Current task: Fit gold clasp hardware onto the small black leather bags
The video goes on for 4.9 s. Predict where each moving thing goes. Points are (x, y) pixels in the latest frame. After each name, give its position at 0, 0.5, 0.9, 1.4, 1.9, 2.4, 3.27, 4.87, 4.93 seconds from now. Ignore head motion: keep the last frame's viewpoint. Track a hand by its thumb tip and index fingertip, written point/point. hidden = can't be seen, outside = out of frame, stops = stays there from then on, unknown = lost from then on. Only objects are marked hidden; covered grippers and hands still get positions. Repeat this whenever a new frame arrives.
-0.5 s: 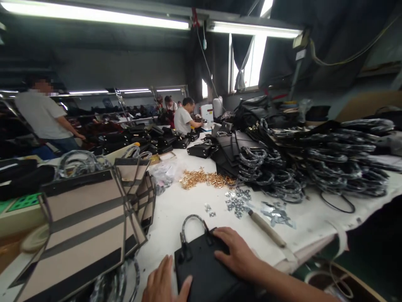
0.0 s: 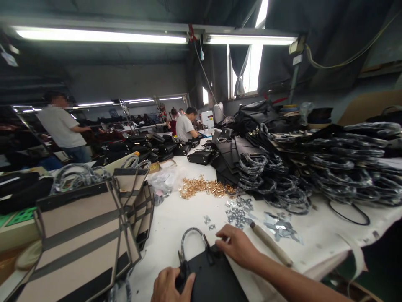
small black leather bag: (210, 277) (206, 269) (205, 285) (208, 294) outside outside outside hidden hidden
gold clasp fitting: hidden hidden (224, 197) (219, 219) (187, 262) (183, 280) (180, 289) hidden hidden
right hand: (219, 239)/(217, 236) (218, 197)/(220, 197) (226, 199)/(221, 199) (223, 222)/(217, 223) (189, 263)/(188, 256) (184, 286)/(184, 281) (183, 291)/(179, 289) unknown

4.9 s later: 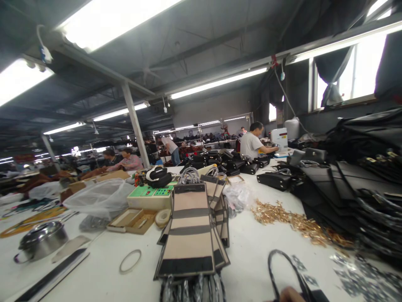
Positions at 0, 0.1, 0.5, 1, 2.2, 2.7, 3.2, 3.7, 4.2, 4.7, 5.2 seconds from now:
gold clasp fitting: hidden hidden hidden hidden (324, 255) (345, 294) outside outside outside outside outside

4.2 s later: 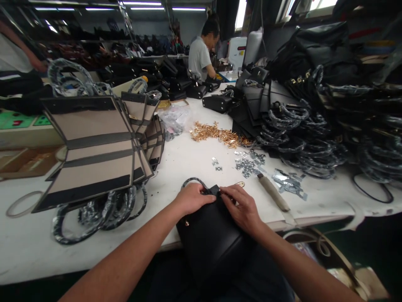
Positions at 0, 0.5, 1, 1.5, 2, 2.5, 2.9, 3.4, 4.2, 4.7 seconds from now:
left hand: (215, 199)/(209, 201) (215, 195)/(212, 198) (216, 196)/(217, 195) (219, 197)/(224, 194) (218, 199)/(221, 195) (216, 199)/(218, 196) (214, 200)/(215, 197) stops
right hand: (225, 196)/(219, 190) (227, 194)/(225, 193) (228, 197)/(222, 191) (228, 198)/(222, 193) (226, 199)/(220, 195) (224, 200)/(220, 197) (225, 200)/(221, 198) (223, 197)/(219, 194) (222, 197)/(218, 194) (219, 198)/(214, 196)

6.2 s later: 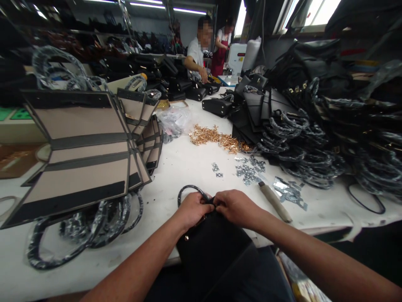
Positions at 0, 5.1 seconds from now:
small black leather bag: (215, 245) (205, 253)
left hand: (216, 211)/(217, 207) outside/(218, 288)

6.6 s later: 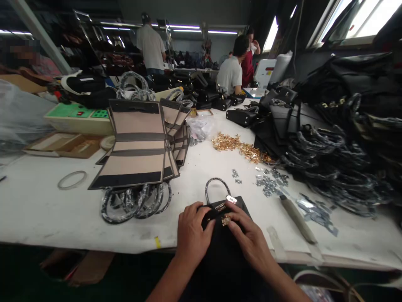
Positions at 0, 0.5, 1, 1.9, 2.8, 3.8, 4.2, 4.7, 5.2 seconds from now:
small black leather bag: (223, 242) (230, 232) (238, 232) (234, 233) (235, 234) (237, 240) stops
gold clasp fitting: hidden (212, 209) (217, 208) (214, 208) (215, 209) (217, 213) stops
gold clasp fitting: (225, 221) (238, 207) (243, 202) (234, 203) (232, 206) (229, 212) stops
left hand: (212, 220)/(213, 212) (210, 199)/(215, 201) (214, 199)/(230, 202) (211, 201)/(226, 199) (213, 203)/(223, 202) (215, 205)/(224, 204) stops
right hand: (231, 223)/(224, 218) (241, 213)/(236, 206) (245, 205)/(240, 201) (235, 206)/(233, 205) (235, 208)/(228, 205) (235, 215)/(228, 209) (232, 214)/(231, 215) (234, 214)/(236, 219) (233, 213)/(234, 215)

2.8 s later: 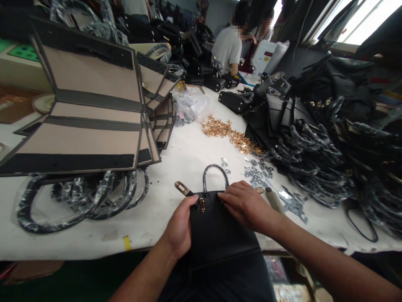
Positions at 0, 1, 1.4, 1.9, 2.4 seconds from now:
right hand: (224, 203)/(217, 199) (223, 209)/(215, 203) (221, 209)/(219, 210) (223, 210)/(224, 215) (221, 208)/(221, 209)

